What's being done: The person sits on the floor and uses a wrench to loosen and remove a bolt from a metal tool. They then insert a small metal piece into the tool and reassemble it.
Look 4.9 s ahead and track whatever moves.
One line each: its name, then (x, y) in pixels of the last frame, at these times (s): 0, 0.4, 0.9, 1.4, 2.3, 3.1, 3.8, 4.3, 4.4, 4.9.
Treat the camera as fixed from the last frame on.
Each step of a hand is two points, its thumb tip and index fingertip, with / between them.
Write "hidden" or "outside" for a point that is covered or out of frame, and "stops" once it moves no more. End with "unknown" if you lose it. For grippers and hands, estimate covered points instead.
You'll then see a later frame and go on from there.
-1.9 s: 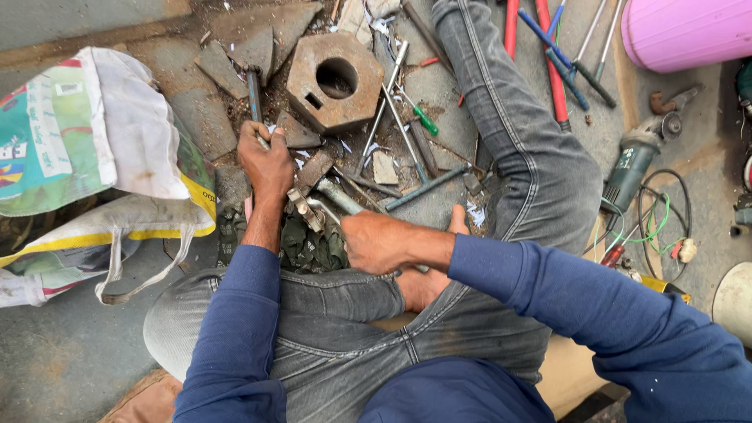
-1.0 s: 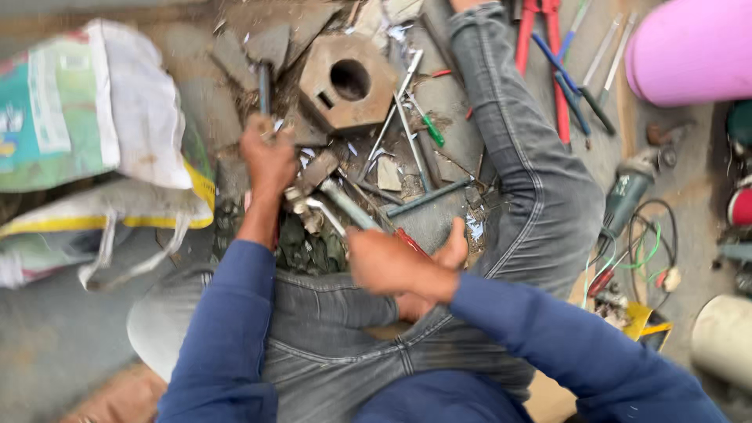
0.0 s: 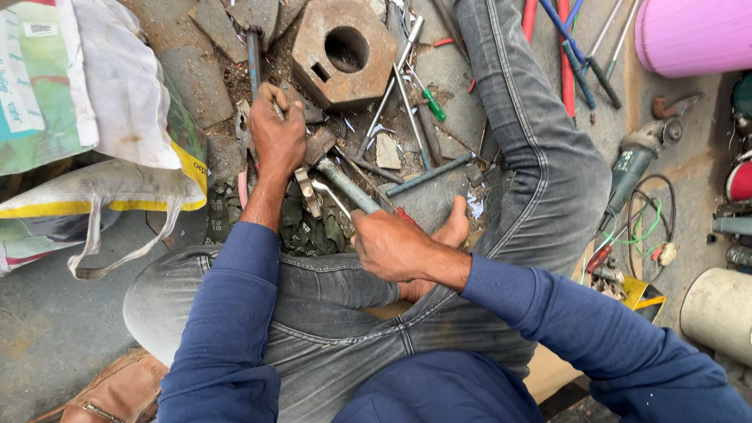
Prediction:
right hand: (362, 249)/(372, 238) (359, 249)/(373, 244) (362, 250)/(368, 235) (366, 257)/(372, 236) (368, 252)/(368, 230) (352, 208)/(339, 187) (334, 222)/(326, 191) (332, 221)/(324, 187) (332, 222)/(324, 188) (335, 227)/(329, 191)

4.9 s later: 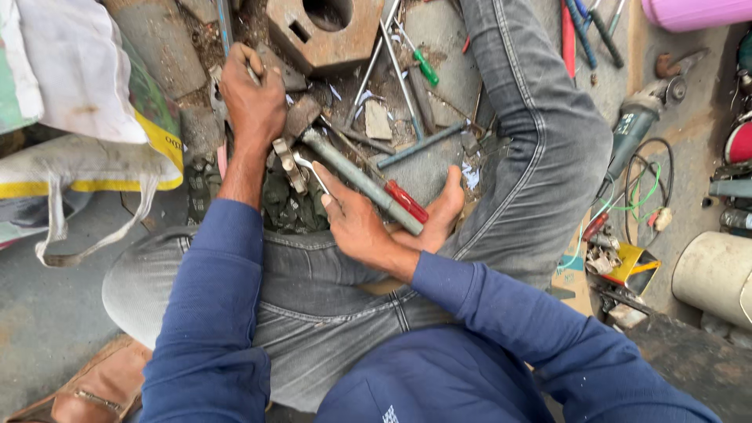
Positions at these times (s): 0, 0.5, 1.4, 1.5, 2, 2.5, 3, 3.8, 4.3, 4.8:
silver offset ring wrench: (328, 193) (326, 183) (346, 202) (347, 206) (348, 206) (351, 208) (344, 199) (345, 195) (351, 195) (354, 217)
long worn metal tool with bolted head: (282, 150) (291, 148) (295, 145) (295, 144) (296, 143) (295, 145) (294, 144) (298, 138) (304, 145) (303, 141)
left hand: (273, 60)/(255, 65) (276, 61)/(262, 65) (282, 66)/(272, 60) (282, 63)/(272, 61) (283, 61)/(269, 63) (285, 59)/(270, 63) (285, 60)/(270, 63) (285, 55)/(272, 55) (293, 60)/(277, 66) (290, 55)/(274, 59)
right hand: (328, 202)/(320, 165) (323, 198)/(322, 152) (341, 211)/(334, 177) (343, 217)/(338, 173) (349, 217)/(342, 191) (349, 218)/(346, 178) (350, 237)/(352, 184) (344, 231)/(351, 181) (364, 230)/(359, 184) (347, 237)/(346, 193)

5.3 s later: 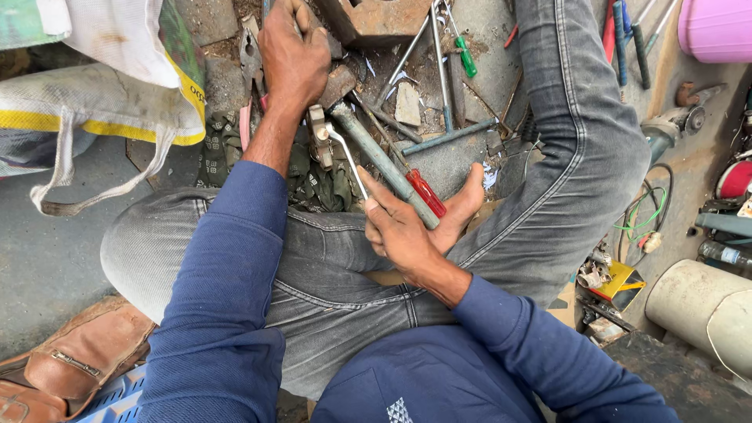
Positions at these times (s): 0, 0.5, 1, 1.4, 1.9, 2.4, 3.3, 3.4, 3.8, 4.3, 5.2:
silver offset ring wrench: (364, 195) (364, 200) (357, 182) (359, 179) (360, 178) (353, 178) (361, 187) (366, 189) (366, 192) (383, 195) (347, 204)
long worn metal tool with bolted head: (317, 116) (316, 114) (316, 115) (321, 114) (325, 115) (314, 109) (311, 103) (313, 105) (312, 110) (328, 120) (299, 124)
left hand: (317, 24)/(304, 26) (320, 22)/(303, 22) (319, 23)/(305, 25) (320, 24)/(308, 26) (325, 23)/(313, 30) (316, 14)/(300, 12) outside outside outside (327, 13)/(325, 11) (291, 14)/(286, 3)
right hand: (367, 205)/(359, 173) (359, 209)/(364, 173) (357, 218)/(364, 169) (361, 217)/(368, 168) (361, 215)/(370, 167) (351, 198)/(359, 157) (353, 198)/(359, 155) (358, 200)/(362, 160) (360, 206)/(362, 165) (372, 219)/(370, 167) (338, 225)/(342, 166)

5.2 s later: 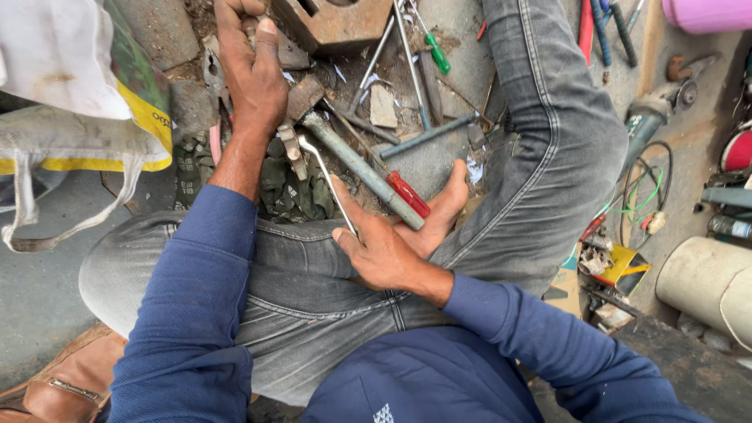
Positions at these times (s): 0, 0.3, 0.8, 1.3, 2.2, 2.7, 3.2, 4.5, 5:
silver offset ring wrench: (341, 208) (339, 208) (341, 207) (332, 193) (330, 189) (331, 186) (330, 184) (334, 179) (338, 181)
left hand: (268, 24)/(262, 14) (267, 25)/(258, 14) (270, 24)/(261, 5) (265, 21)/outside (248, 19)/(241, 10) (252, 20)/(243, 3) (258, 18)/(245, 0) (256, 12)/(245, 3) (266, 10)/(256, 4)
right hand: (333, 230)/(332, 170) (334, 233)/(333, 172) (338, 231)/(338, 175) (337, 235)/(338, 179) (339, 233)/(340, 174) (339, 229)/(339, 173) (341, 242)/(344, 177) (349, 234)/(347, 170) (351, 233)/(350, 174)

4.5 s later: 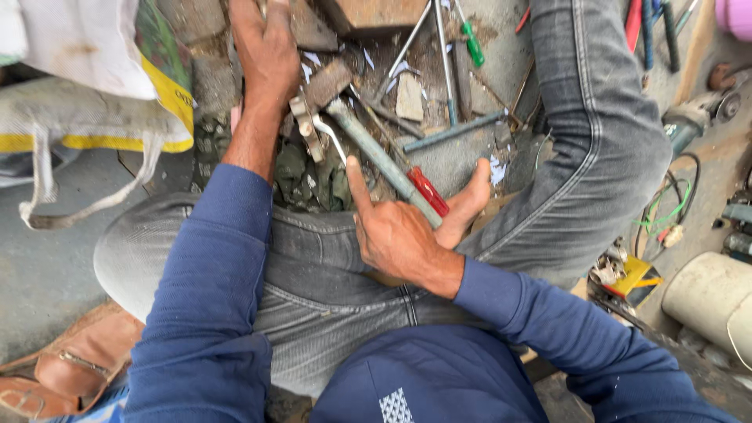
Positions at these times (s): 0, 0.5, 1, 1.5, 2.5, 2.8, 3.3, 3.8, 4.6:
silver offset ring wrench: (348, 167) (351, 169) (354, 171) (362, 189) (353, 198) (346, 202) (338, 189) (345, 187) (358, 204)
long worn metal tool with bolted head: (300, 109) (306, 112) (303, 108) (309, 102) (313, 127) (310, 130) (314, 132) (318, 153) (305, 131)
left hand: outside outside outside/(279, 12) (301, 10)/(299, 6) (272, 52)/(292, 97) (274, 56)/(290, 93) (279, 51)/(294, 94) (289, 34)/(300, 76) (255, 29)/(273, 68)
right hand: (359, 223)/(361, 158) (360, 223)/(364, 163) (357, 216)/(364, 160) (351, 216)/(355, 162) (346, 209)/(356, 152) (347, 238)/(349, 181) (340, 239)/(350, 183) (348, 237)/(359, 182) (359, 205)/(347, 173)

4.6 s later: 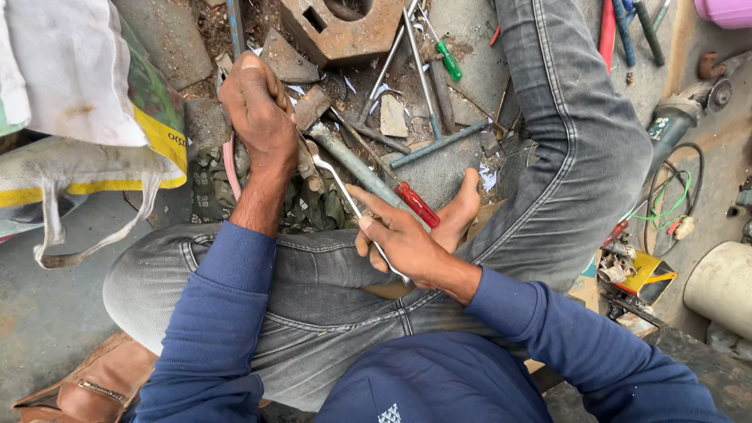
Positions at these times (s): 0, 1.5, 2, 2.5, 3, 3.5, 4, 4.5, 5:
silver offset ring wrench: (361, 219) (368, 215) (344, 220) (344, 220) (352, 216) (358, 206) (359, 189) (354, 183) (367, 189)
long worn metal tool with bolted head: (303, 153) (315, 160) (298, 154) (301, 159) (312, 170) (313, 155) (306, 137) (293, 132) (304, 138)
left hand: (248, 63)/(269, 97) (268, 67)/(289, 105) (243, 71)/(271, 106) (254, 67)/(274, 106) (273, 66)/(291, 102) (264, 52)/(281, 86) (260, 33)/(274, 67) (236, 6)/(262, 42) (298, 33)/(275, 71)
right hand: (361, 220)/(348, 189) (340, 206)/(343, 173) (341, 224)/(339, 165) (343, 228)/(340, 166) (354, 224)/(347, 162) (355, 212)/(349, 154) (359, 198)/(348, 143) (335, 178)/(332, 139) (360, 192)/(352, 148)

